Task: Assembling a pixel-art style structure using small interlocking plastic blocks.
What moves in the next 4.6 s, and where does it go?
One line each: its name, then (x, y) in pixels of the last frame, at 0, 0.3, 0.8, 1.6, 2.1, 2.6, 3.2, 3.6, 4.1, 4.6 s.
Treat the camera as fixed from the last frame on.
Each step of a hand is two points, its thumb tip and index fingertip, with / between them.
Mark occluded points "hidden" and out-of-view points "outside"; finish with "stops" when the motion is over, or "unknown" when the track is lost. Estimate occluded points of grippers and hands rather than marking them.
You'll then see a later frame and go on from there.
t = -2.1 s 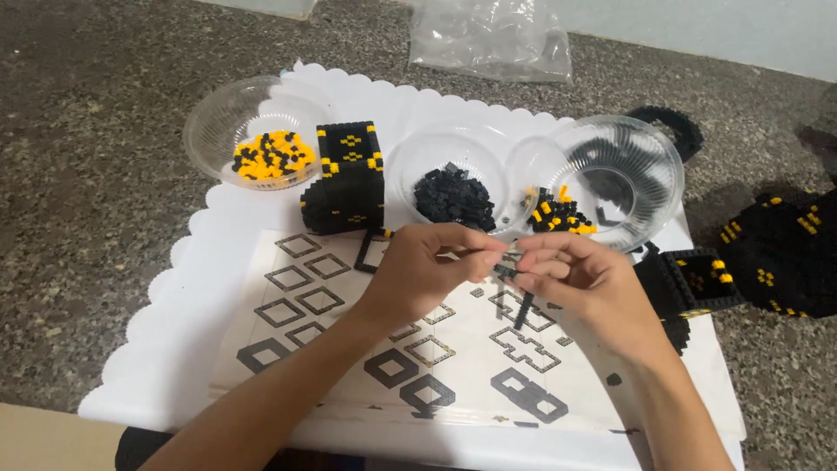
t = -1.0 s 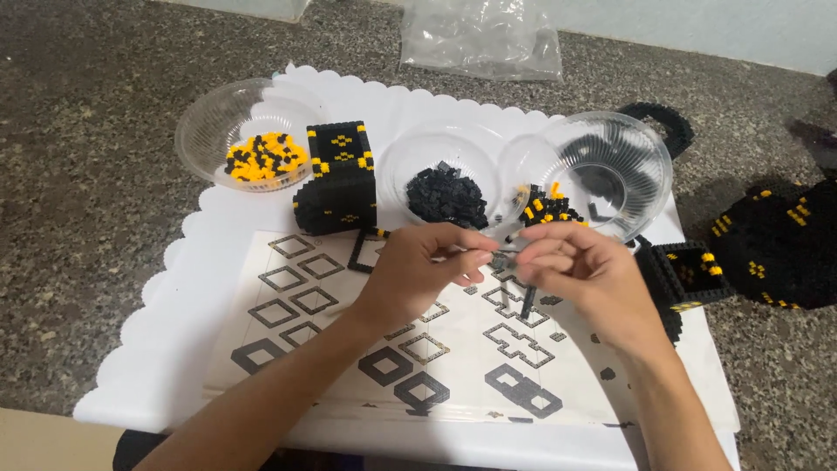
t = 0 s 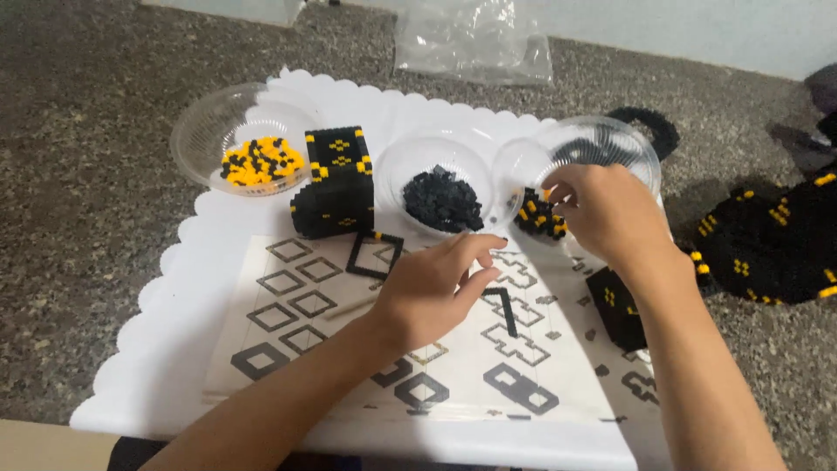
large clear ribbed bowl, nearly empty: (592, 173) (592, 173) (592, 173) (592, 173) (571, 161) (576, 161) (579, 161) (584, 170) stops
left hand: (492, 273)/(493, 241) (492, 272)/(492, 250) (491, 272)/(491, 254) (496, 258)/(485, 249) (448, 229)/(436, 227) (449, 230)/(435, 228) (450, 233)/(437, 227) (449, 235)/(438, 226) (467, 252)/(456, 254) (482, 277)/(469, 274)
right hand: (563, 210)/(552, 188) (555, 219)/(542, 194) (555, 216)/(541, 189) (529, 256)/(520, 235) (513, 239)/(499, 207) (499, 243)/(487, 216) (500, 243)/(490, 222) (552, 189)/(540, 179) (540, 247)/(542, 228) (535, 246)/(531, 234)

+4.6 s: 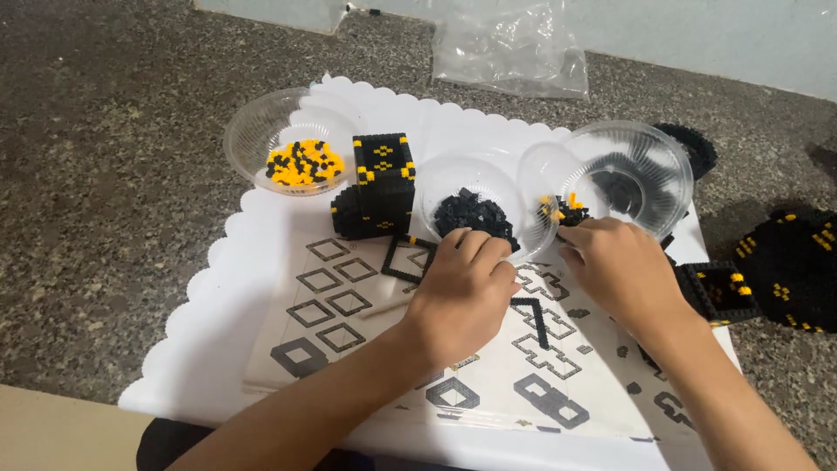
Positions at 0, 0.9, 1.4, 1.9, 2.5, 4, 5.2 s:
angled black block strip assembly: (536, 310) (542, 306) (561, 297) (564, 296) (564, 299) (551, 312) (534, 315)
small white mallet: (390, 305) (390, 305) (390, 305) (390, 305) (390, 305) hidden (500, 280)
tiny yellow block: hidden hidden hidden hidden (540, 274) hidden (498, 305)
left hand: (517, 284)/(504, 281) (527, 251)/(538, 255) (531, 269)/(535, 267) (539, 263)/(540, 261) (538, 272)/(542, 270) (527, 290)/(524, 288) (485, 298)/(485, 298)
right hand: (571, 257)/(566, 245) (543, 308)/(542, 283) (567, 298)/(576, 264) (567, 298)/(579, 267) (567, 302)/(580, 270) (549, 304)/(557, 278) (529, 315)/(523, 300)

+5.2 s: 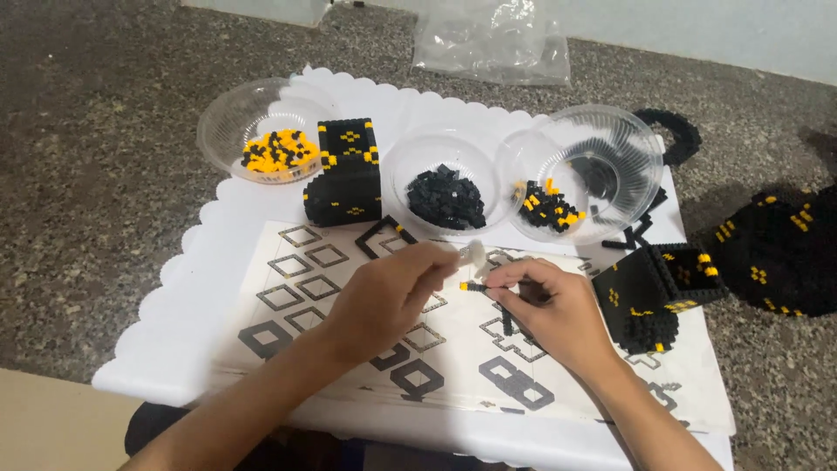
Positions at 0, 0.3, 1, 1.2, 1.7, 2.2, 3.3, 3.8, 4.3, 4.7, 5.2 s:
small white mallet: (458, 259) (462, 265) (454, 270) (455, 269) (472, 257) (461, 283) (465, 274) (475, 273) (467, 273) (469, 275) (438, 285)
tiny yellow block: (464, 287) (464, 284) (463, 284) (463, 284) (463, 283) hidden (460, 286) hidden hidden hidden (471, 267)
left hand: (444, 277)/(447, 279) (453, 275)/(457, 268) (443, 280)/(449, 278) (444, 281)/(451, 284) (462, 259)/(467, 272) (462, 289)/(463, 295) (454, 268)/(461, 274) (465, 275)/(470, 269) (463, 267)/(469, 271) (456, 280)/(457, 278) (441, 281)/(432, 277)
right hand: (494, 296)/(488, 282) (490, 296)/(485, 280) (488, 295)/(484, 281) (493, 294)/(487, 282) (491, 296)/(488, 284) (493, 295)/(488, 280) (490, 296)/(484, 281) (489, 297)/(486, 274) (488, 295)/(485, 275) (487, 293)/(485, 269) (500, 285)/(496, 263)

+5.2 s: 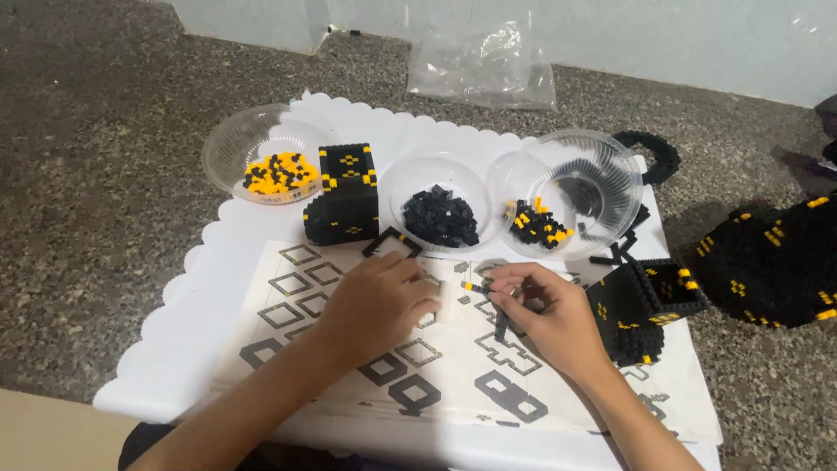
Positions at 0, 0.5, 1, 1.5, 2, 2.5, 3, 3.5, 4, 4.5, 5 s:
angled black block strip assembly: (501, 302) (499, 301) (500, 306) (519, 298) (510, 310) (514, 310) (512, 311) (512, 316) (510, 323) stops
small white mallet: (435, 302) (365, 287) stops
tiny yellow block: (467, 285) (477, 278) (494, 274) (525, 258) (511, 272) (514, 271) (512, 273) (511, 279) (504, 289) stops
short black block: hidden hidden hidden (473, 256) (485, 284) (488, 286) (486, 285) (489, 285) (489, 292) stops
left hand: (439, 298)/(430, 295) (406, 210)/(431, 205) (466, 203)/(480, 202) (459, 259)/(479, 253) (474, 283)/(493, 278) (480, 287)/(492, 283) (481, 288)/(491, 279) (484, 293)/(491, 280) (492, 304)/(495, 279) stops
right hand: (495, 302)/(491, 281) (502, 295)/(485, 281) (507, 306)/(492, 272) (532, 293)/(517, 254) (516, 294)/(502, 272) (520, 291)/(507, 272) (520, 292)/(507, 276) (519, 291)/(507, 281) (516, 296)/(505, 290) stops

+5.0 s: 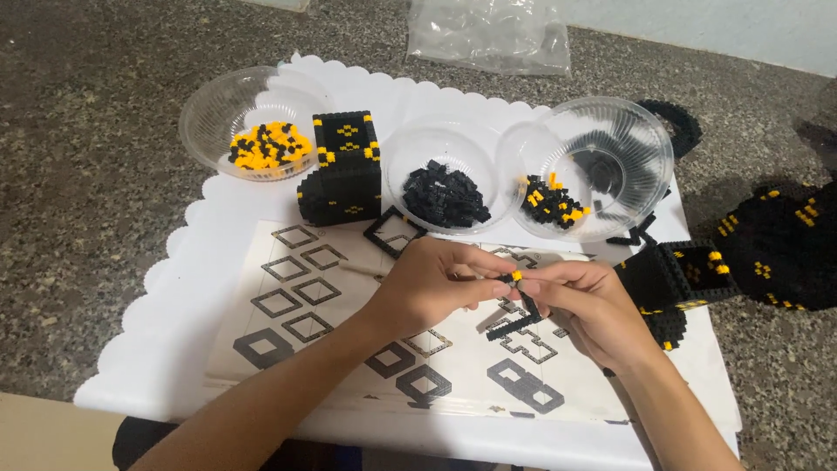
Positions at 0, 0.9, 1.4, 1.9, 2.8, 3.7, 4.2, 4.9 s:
angled black block strip assembly: (528, 310) (530, 310) (529, 314) (527, 304) (519, 298) stops
small white mallet: (374, 275) (374, 275) (374, 275) (374, 275) (491, 269) (480, 279) (482, 282) (473, 287)
tiny yellow block: (517, 276) (516, 276) (514, 280) (509, 272) (485, 291) hidden hidden hidden
short black block: (506, 280) (506, 280) (505, 284) (498, 282) (485, 304) stops
left hand: (507, 290)/(514, 266) (498, 291)/(507, 270) (507, 299)/(514, 279) (467, 299)/(474, 276) (488, 269)/(487, 278) (486, 276)/(478, 285) (490, 295)/(486, 299) (482, 300)/(475, 303)
right hand: (530, 286)/(518, 272) (530, 288)/(519, 275) (526, 289)/(516, 281) (521, 283)/(511, 272) (504, 297)/(498, 276) (502, 297)/(494, 275) stops

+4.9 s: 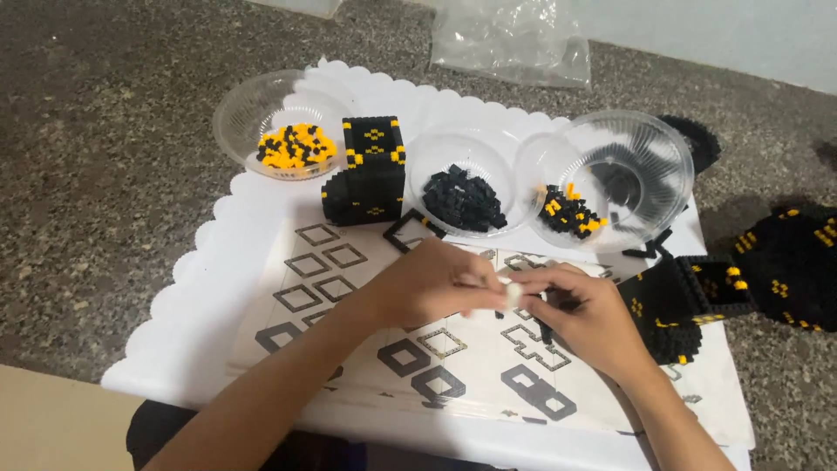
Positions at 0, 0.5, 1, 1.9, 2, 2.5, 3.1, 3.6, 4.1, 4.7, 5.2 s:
angled black block strip assembly: (531, 304) (533, 302) (531, 304) (531, 304) (530, 304) (532, 303) (545, 297) (541, 293) (546, 289) (547, 282) (551, 290)
small white mallet: (498, 290) (504, 293) (504, 282) (497, 286) (510, 283) (497, 280) (492, 260) (493, 265) (494, 269) (414, 274) hidden
short black block: (500, 313) (500, 312) (498, 310) (499, 310) (497, 310) (499, 307) (518, 289) (514, 281) (518, 278) (514, 272) (529, 281)
left hand: (502, 304)/(495, 308) (505, 299)/(496, 314) (509, 292)/(503, 300) (501, 288)/(503, 296) (511, 294)/(512, 297) (506, 281)/(494, 288) (501, 270)/(500, 257) (511, 285)/(513, 269) (498, 277)/(500, 260) (513, 286)/(511, 290) (505, 255)/(492, 226)
right hand: (519, 306)/(509, 279) (525, 303)/(513, 275) (523, 307)/(513, 283) (519, 306)/(513, 281) (522, 307)/(518, 285) (520, 304)/(512, 281) (539, 296)/(542, 266) (533, 291)/(537, 266) (540, 286)/(546, 262) (539, 291)/(551, 245) (546, 288)/(539, 267)

